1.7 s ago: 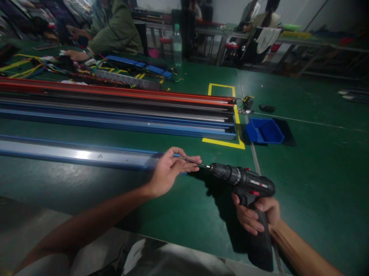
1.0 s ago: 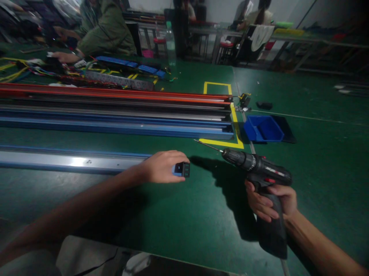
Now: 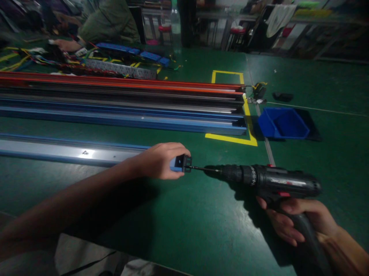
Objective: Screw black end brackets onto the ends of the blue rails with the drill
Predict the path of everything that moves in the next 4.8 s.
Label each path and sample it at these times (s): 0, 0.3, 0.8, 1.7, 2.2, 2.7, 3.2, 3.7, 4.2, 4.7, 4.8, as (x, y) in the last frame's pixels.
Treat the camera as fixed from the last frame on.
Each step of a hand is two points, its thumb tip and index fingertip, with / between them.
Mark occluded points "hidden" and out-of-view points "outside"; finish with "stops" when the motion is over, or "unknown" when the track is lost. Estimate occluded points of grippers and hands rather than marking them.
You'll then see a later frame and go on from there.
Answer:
black cordless drill: (280, 187) (276, 188) (272, 188) (268, 187) stops
right hand: (281, 207)/(264, 205) (278, 209)/(259, 207) (274, 209)/(256, 207) (273, 210)/(254, 210) (273, 209)/(258, 211) (272, 208)/(255, 208) stops

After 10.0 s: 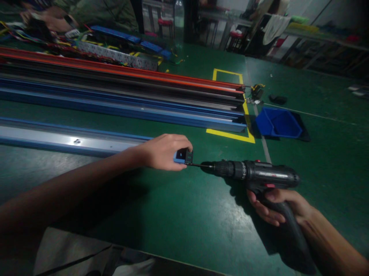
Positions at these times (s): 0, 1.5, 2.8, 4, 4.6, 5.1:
left hand: (185, 165)/(189, 155) (190, 150)/(194, 149) stops

